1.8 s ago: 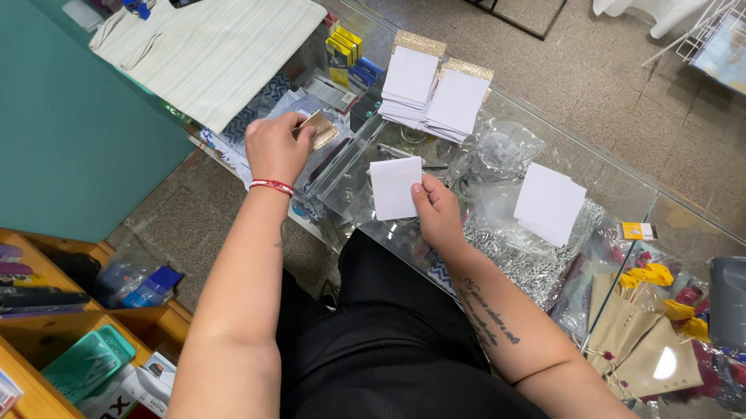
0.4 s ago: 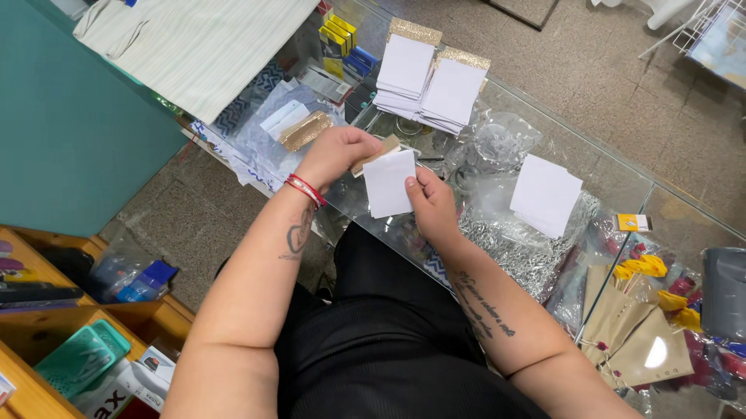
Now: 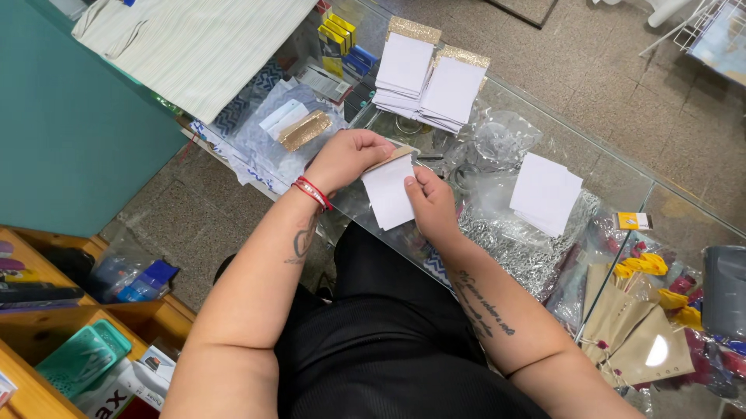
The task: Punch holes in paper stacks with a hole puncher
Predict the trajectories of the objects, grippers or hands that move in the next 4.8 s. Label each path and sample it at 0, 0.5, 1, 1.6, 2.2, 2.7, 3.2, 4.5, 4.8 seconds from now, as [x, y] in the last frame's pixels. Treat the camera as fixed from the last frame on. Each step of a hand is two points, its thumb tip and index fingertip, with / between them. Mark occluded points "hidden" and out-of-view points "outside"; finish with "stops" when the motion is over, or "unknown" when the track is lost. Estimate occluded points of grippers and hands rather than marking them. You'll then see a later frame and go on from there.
white paper stack: [390, 192] [394, 196] [398, 184] [401, 169] [402, 178] [361, 119] [348, 112] [339, 110] [322, 109]
gold glitter strip: [388, 158] [393, 160] [382, 152] [371, 153] [371, 185] [375, 149] [367, 142] [361, 142] [353, 136]
metal plier-style puncher: [420, 157] [420, 157] [420, 157] [420, 157] [420, 157] [420, 157] [420, 157] [345, 198] [353, 187]
left hand: [388, 149]/[394, 148] [393, 163]/[396, 161] [386, 163]/[388, 164] [381, 157]/[380, 161] [379, 185]/[379, 180] [369, 146]/[362, 139] [360, 138]/[352, 135] [354, 137]/[345, 134] [344, 133]/[334, 131]
right hand: [412, 179]/[400, 176] [416, 182]/[419, 149] [416, 177]/[417, 150] [413, 171]/[414, 167] [428, 167]/[418, 164] [399, 182]/[410, 146] [378, 181]/[401, 144] [379, 211]/[390, 175] [378, 200]/[398, 171]

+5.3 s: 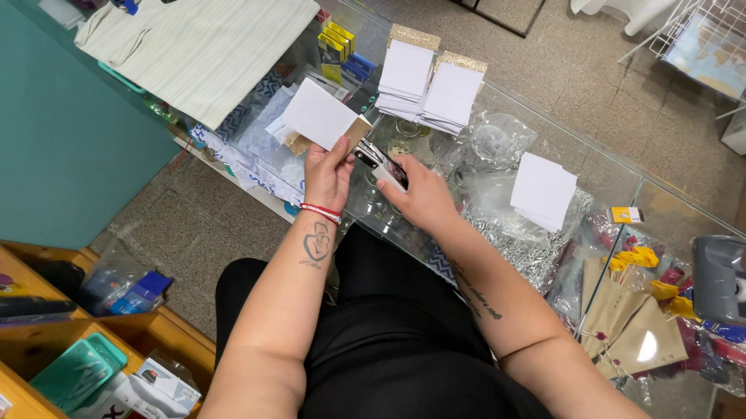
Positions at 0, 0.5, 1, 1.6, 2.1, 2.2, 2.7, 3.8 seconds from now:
white paper stack: [321, 115] [321, 116] [326, 116] [340, 118] [380, 118] [391, 119] [386, 110] [357, 138]
gold glitter strip: [356, 133] [357, 134] [360, 136] [375, 141] [406, 141] [411, 142] [409, 139] [395, 155]
metal plier-style puncher: [384, 165] [388, 164] [392, 163] [395, 162] [411, 167] [415, 167] [414, 167] [417, 155]
left hand: [345, 135]/[334, 135] [346, 136]/[335, 133] [349, 139]/[340, 136] [361, 144]/[351, 141] [398, 143]/[382, 133] [402, 142]/[388, 131] [397, 141]/[384, 135] [383, 124]/[358, 126]
right hand: [380, 184]/[392, 166] [376, 186]/[393, 163] [382, 186]/[395, 165] [383, 180]/[395, 154] [397, 187]/[402, 165] [402, 181]/[406, 173] [399, 178]/[405, 177] [424, 167]/[425, 145]

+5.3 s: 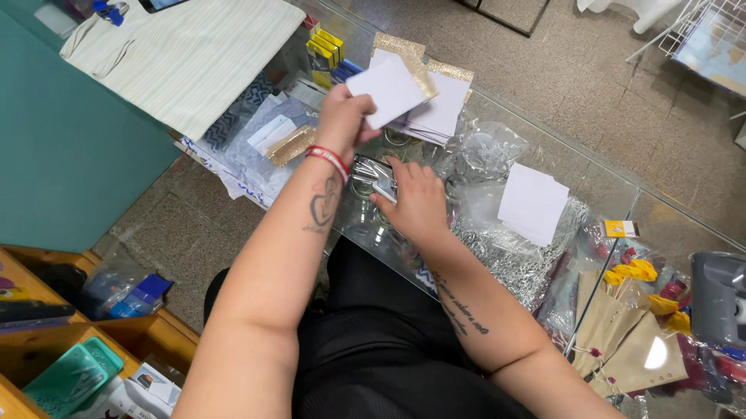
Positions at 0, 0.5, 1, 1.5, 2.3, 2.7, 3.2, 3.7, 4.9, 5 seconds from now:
white paper stack: [388, 90] [441, 92] [442, 103] stops
gold glitter strip: [420, 74] [461, 70] [444, 72] stops
metal plier-style puncher: [379, 176] hidden hidden hidden [395, 179] stops
white paper stack: [533, 203] [533, 203] [533, 203] [533, 203] [533, 203] [534, 202] [533, 203] [534, 203] [524, 208] [511, 202]
left hand: [375, 108]/[367, 93] [419, 87]/[409, 86] [429, 112]/[424, 103] [410, 147]/[409, 128] [383, 189]/[388, 184] [404, 216]/[408, 213] [404, 215]/[406, 213] [404, 216]/[406, 214] [408, 219]/[414, 213] [409, 220]/[416, 211]
right hand: [373, 201]/[389, 161] [386, 198]/[398, 183] [386, 203]/[397, 186] [388, 205]/[396, 182] [412, 200]/[436, 150] [531, 219]/[543, 171] [531, 217]/[544, 171] [532, 218]/[549, 174] [546, 203]/[550, 199] [528, 209]/[534, 205]

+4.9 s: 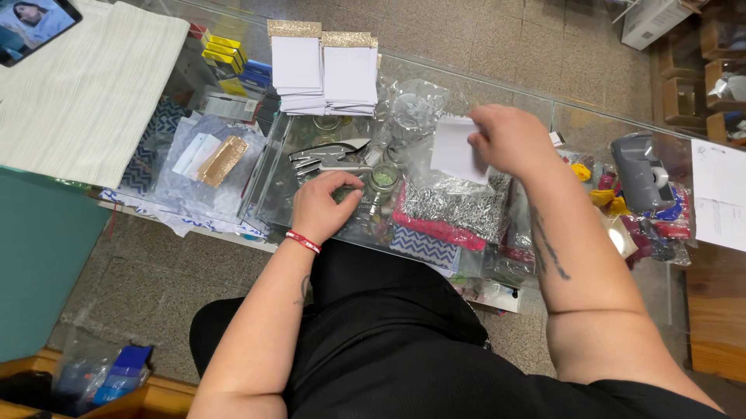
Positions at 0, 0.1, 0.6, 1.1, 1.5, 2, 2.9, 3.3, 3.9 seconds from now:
white paper stack: [459, 149] [445, 147] [364, 184] [318, 179] [323, 181] [319, 185] [316, 191] [317, 193] [291, 157]
gold glitter strip: hidden hidden hidden hidden [217, 159] [229, 151] [296, 170] [304, 173] [272, 177]
left hand: [358, 193]/[362, 186] [359, 194]/[362, 183] [361, 191]/[365, 180] [327, 189]/[322, 178] [260, 181]/[271, 165] [222, 163]/[214, 152] [292, 166]/[294, 151] [303, 179]/[302, 162] [278, 168]/[271, 157]
right hand: [475, 138]/[478, 133] [461, 147]/[465, 143] [376, 189]/[386, 143] [335, 180]/[318, 166] [343, 176]/[335, 172] [333, 179]/[324, 174] [329, 185]/[316, 174] [330, 190]/[314, 155] [353, 160]/[345, 139]

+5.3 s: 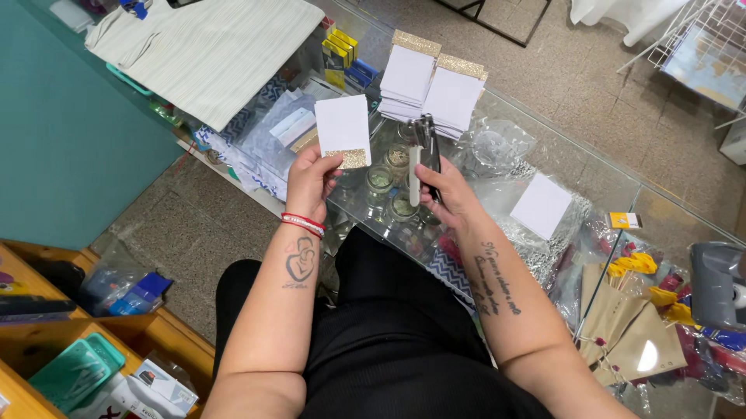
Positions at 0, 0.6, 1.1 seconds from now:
metal plier-style puncher: [424, 157] [417, 170] [419, 174]
white paper stack: [343, 129] [350, 115] [386, 135]
gold glitter strip: [346, 158] [368, 150] [408, 159]
left hand: [342, 158]/[336, 149] [363, 151]/[355, 141] [401, 161]/[387, 150]
right hand: [413, 168]/[420, 165] [399, 184]/[409, 171] [394, 184]/[412, 180]

